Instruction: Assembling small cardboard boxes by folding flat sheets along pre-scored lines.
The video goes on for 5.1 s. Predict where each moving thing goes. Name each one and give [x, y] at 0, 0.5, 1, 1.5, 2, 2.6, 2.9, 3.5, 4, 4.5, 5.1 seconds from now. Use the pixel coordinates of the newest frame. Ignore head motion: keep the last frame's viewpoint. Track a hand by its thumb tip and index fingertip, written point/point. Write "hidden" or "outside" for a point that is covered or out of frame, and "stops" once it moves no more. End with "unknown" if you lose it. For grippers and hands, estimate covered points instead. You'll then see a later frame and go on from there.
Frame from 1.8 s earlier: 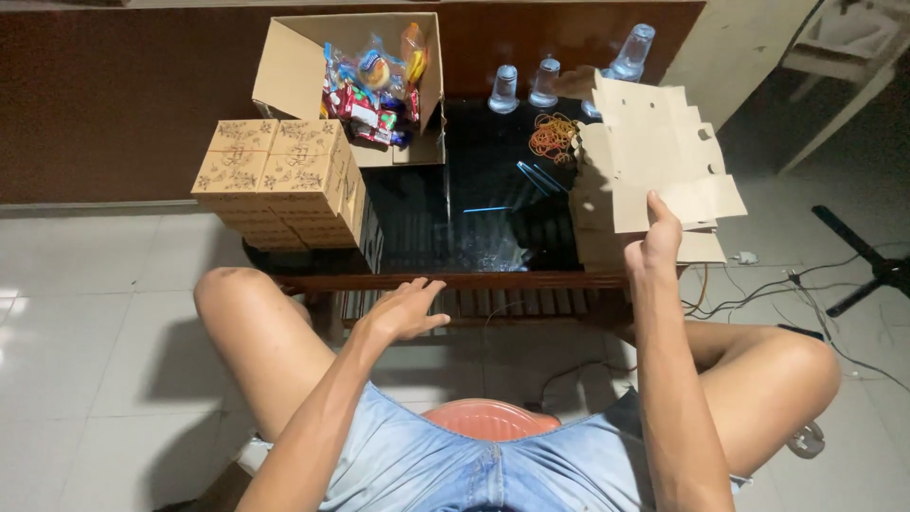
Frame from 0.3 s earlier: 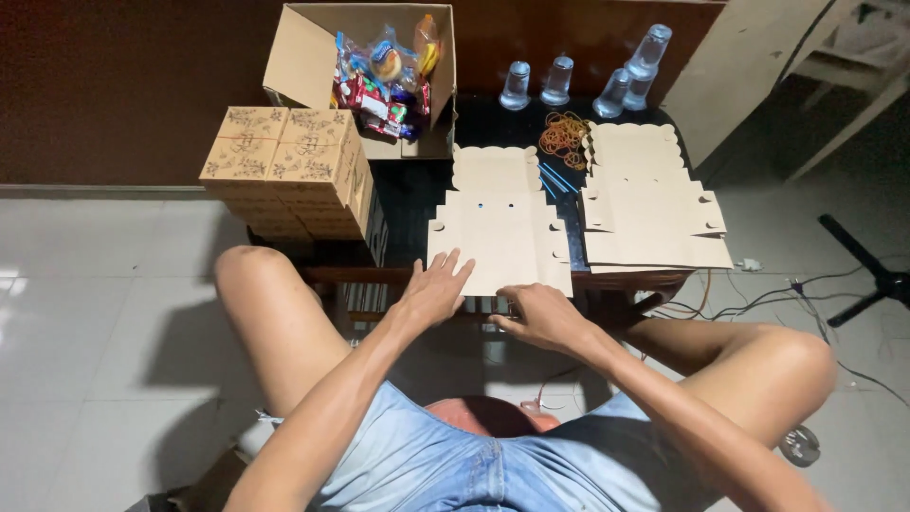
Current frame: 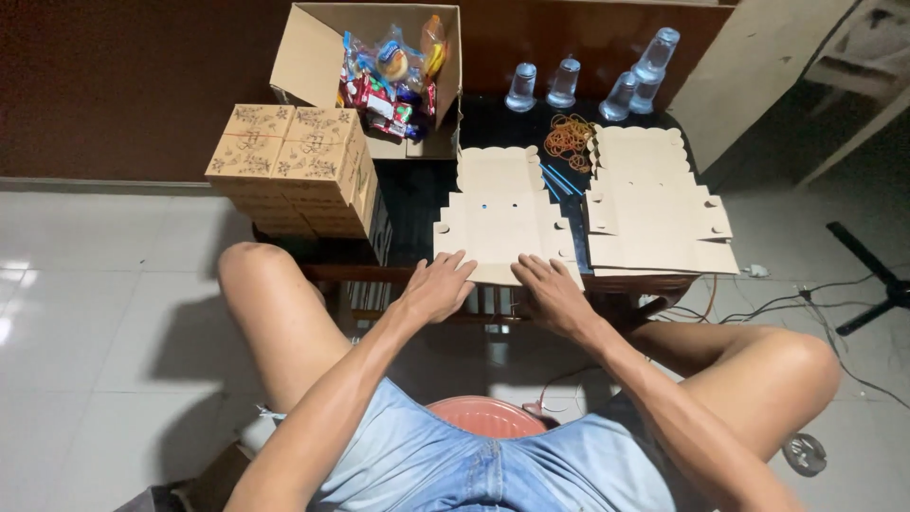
left hand: [470, 283]/[474, 265] [464, 261]/[455, 260] [466, 276]/[484, 249] [481, 310]/[500, 266] [456, 305]/[463, 258] [502, 314]/[514, 266] [507, 310]/[518, 258] [472, 294]/[453, 247] [475, 293]/[460, 243] [467, 285]/[467, 228] [479, 287]/[483, 275]
right hand: [526, 305]/[511, 266] [561, 252]/[558, 247] [553, 253]/[565, 228] [492, 307]/[501, 262] [532, 307]/[560, 257] [518, 301]/[518, 260] [530, 293]/[526, 257] [504, 289]/[525, 253] [515, 259]/[519, 226] [514, 279]/[513, 271] [513, 248]/[520, 245]

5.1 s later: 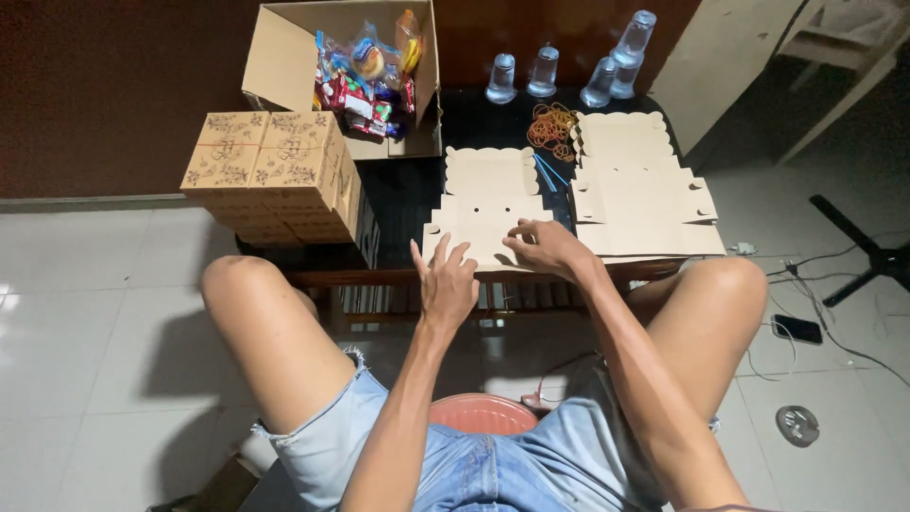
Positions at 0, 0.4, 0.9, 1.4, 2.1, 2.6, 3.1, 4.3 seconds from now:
flat die-cut cardboard box sheet: [491, 213] [492, 214] [494, 211] [484, 198] [481, 199] [493, 214] [492, 214] [468, 225]
left hand: [471, 281]/[475, 269] [468, 265]/[468, 252] [459, 234]/[453, 223] [450, 214]/[467, 171] [483, 264]/[467, 223] [478, 291]/[472, 253] [474, 289]/[478, 241] [489, 303]/[480, 246]
right hand: [503, 240]/[510, 236] [517, 211]/[515, 246] [574, 166]/[539, 204] [547, 207]/[552, 211] [534, 190]/[553, 163] [474, 240]/[457, 220] [479, 229]/[481, 209] [480, 231]/[488, 207]

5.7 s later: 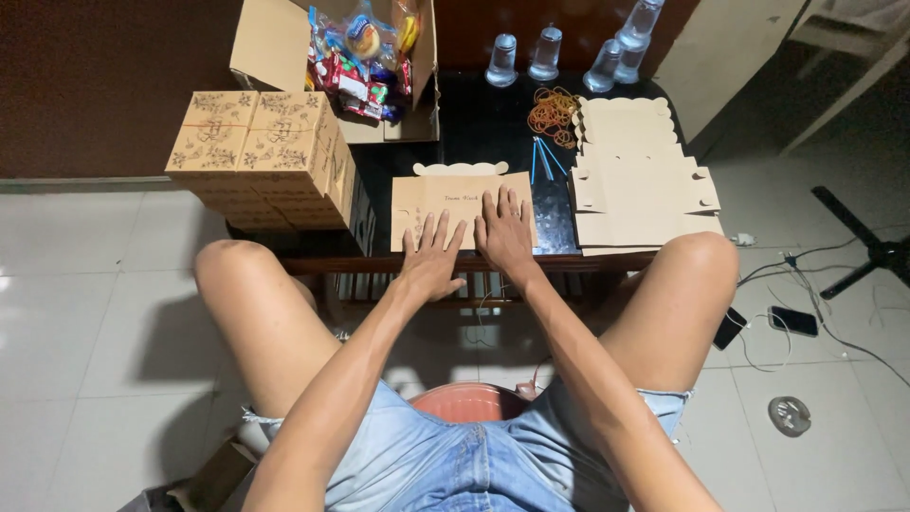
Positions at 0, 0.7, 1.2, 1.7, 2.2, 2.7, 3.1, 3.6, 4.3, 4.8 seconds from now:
flat die-cut cardboard box sheet: [462, 210] [463, 208] [468, 211] [473, 208] [469, 187] [470, 221] [465, 233] [467, 243] [470, 238] [472, 259]
left hand: [464, 283]/[462, 225] [462, 253]/[446, 220] [469, 263]/[456, 259] [470, 268]/[460, 256] [469, 226]/[462, 234] [445, 236]/[446, 216] [471, 258]/[462, 223] [468, 266]/[459, 228] [470, 269]/[462, 229] [474, 258]/[450, 248]
right hand: [475, 218]/[485, 193] [464, 214]/[491, 183] [475, 226]/[504, 181] [511, 187]/[514, 181] [524, 206]/[519, 203] [504, 288]/[499, 281] [482, 316]/[485, 295] [509, 211]/[528, 186] [499, 199]/[497, 180] [514, 154]/[493, 198]

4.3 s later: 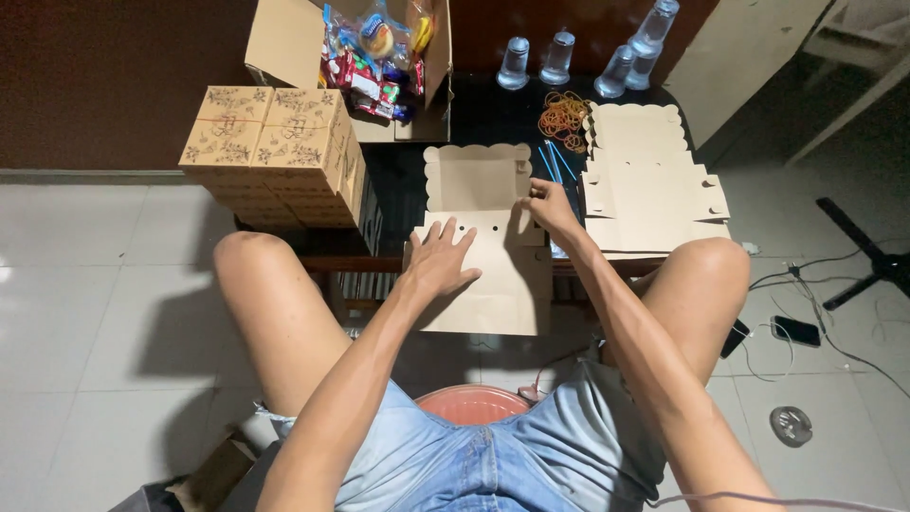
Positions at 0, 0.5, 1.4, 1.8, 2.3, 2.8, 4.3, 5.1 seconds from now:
flat die-cut cardboard box sheet: [481, 242] [483, 262] [474, 260] [474, 264] [474, 265] [479, 265] [470, 263] [469, 264]
short blue straw: hidden hidden hidden [481, 200] [481, 200] [498, 188] [545, 159] [553, 186]
left hand: [480, 272]/[472, 232] [485, 261]/[460, 251] [434, 229]/[430, 193] [457, 242]/[453, 213] [458, 245]/[434, 210] [472, 256]/[468, 223] [470, 266]/[458, 223] [459, 242]/[465, 226]
right hand: [511, 203]/[509, 184] [529, 159]/[506, 202] [459, 246]/[463, 223] [455, 252]/[467, 216] [476, 264]/[501, 211] [470, 236]/[485, 203] [531, 192]/[539, 183] [484, 244]/[483, 234]

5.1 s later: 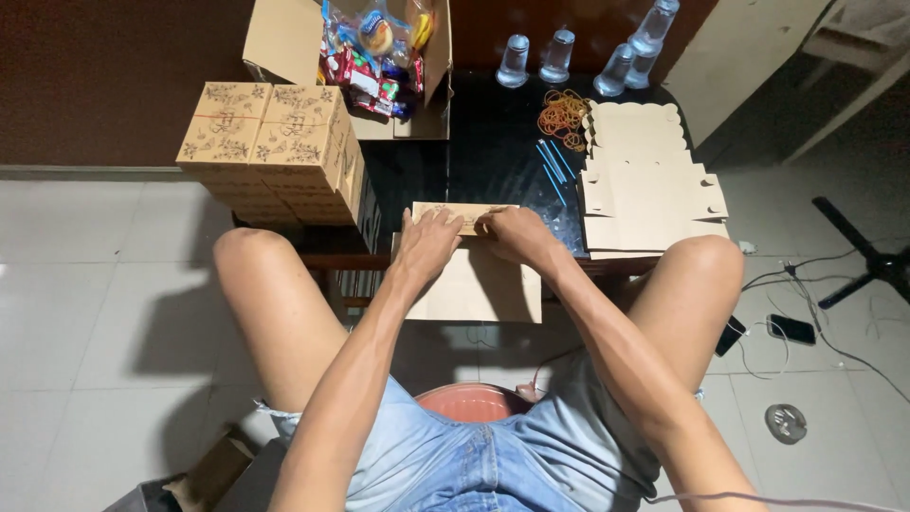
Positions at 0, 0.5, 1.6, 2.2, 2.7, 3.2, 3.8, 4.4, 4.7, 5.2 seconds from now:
flat die-cut cardboard box sheet: [469, 260] [462, 258] [474, 255] [480, 263] [483, 218] [492, 173] [510, 220] [508, 209] [501, 213] [499, 214]
left hand: [459, 238]/[465, 222] [447, 222]/[455, 213] [433, 218]/[436, 210] [430, 205]/[423, 212] [423, 194]/[400, 156] [477, 263]/[460, 204] [441, 304]/[447, 238] [441, 268]/[443, 257] [431, 248]/[423, 233] [434, 250]/[433, 229]
right hand: [483, 240]/[483, 230] [489, 219]/[493, 227] [525, 208]/[528, 212] [502, 198]/[494, 185] [538, 176]/[519, 159] [602, 159]/[595, 153] [607, 209]/[609, 212] [476, 296]/[480, 230] [480, 303]/[466, 248] [468, 312]/[441, 249]

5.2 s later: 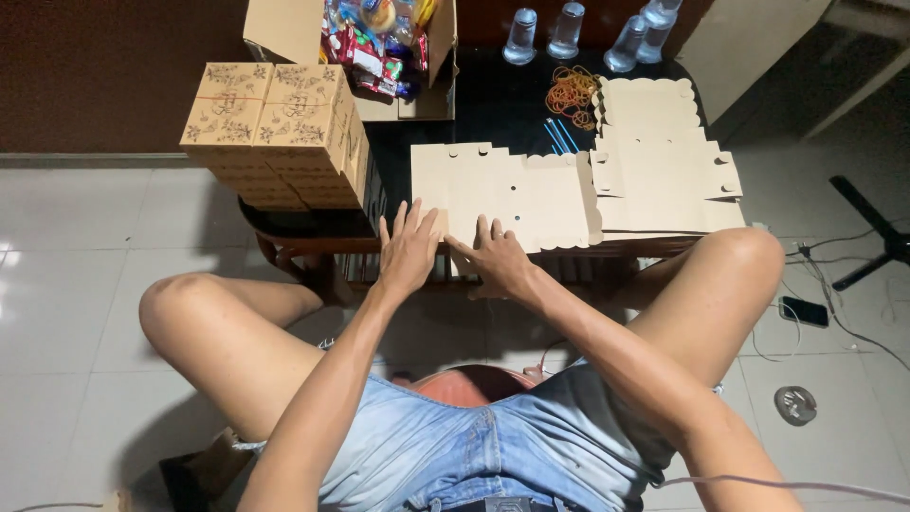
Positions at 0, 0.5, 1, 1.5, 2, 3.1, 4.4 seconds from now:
flat die-cut cardboard box sheet: [503, 198] [503, 198] [501, 197] [501, 193] [505, 192] [505, 192] [465, 191]
left hand: [438, 235]/[436, 214] [430, 230]/[428, 210] [406, 225]/[404, 199] [438, 241]/[441, 210] [455, 256]/[441, 214] [447, 269]/[455, 218] [447, 263]/[443, 214]
right hand: [473, 297]/[445, 234] [472, 292]/[444, 234] [478, 272]/[445, 229] [483, 223]/[479, 207] [470, 223]/[467, 196] [466, 225]/[486, 188] [488, 255]/[485, 223]

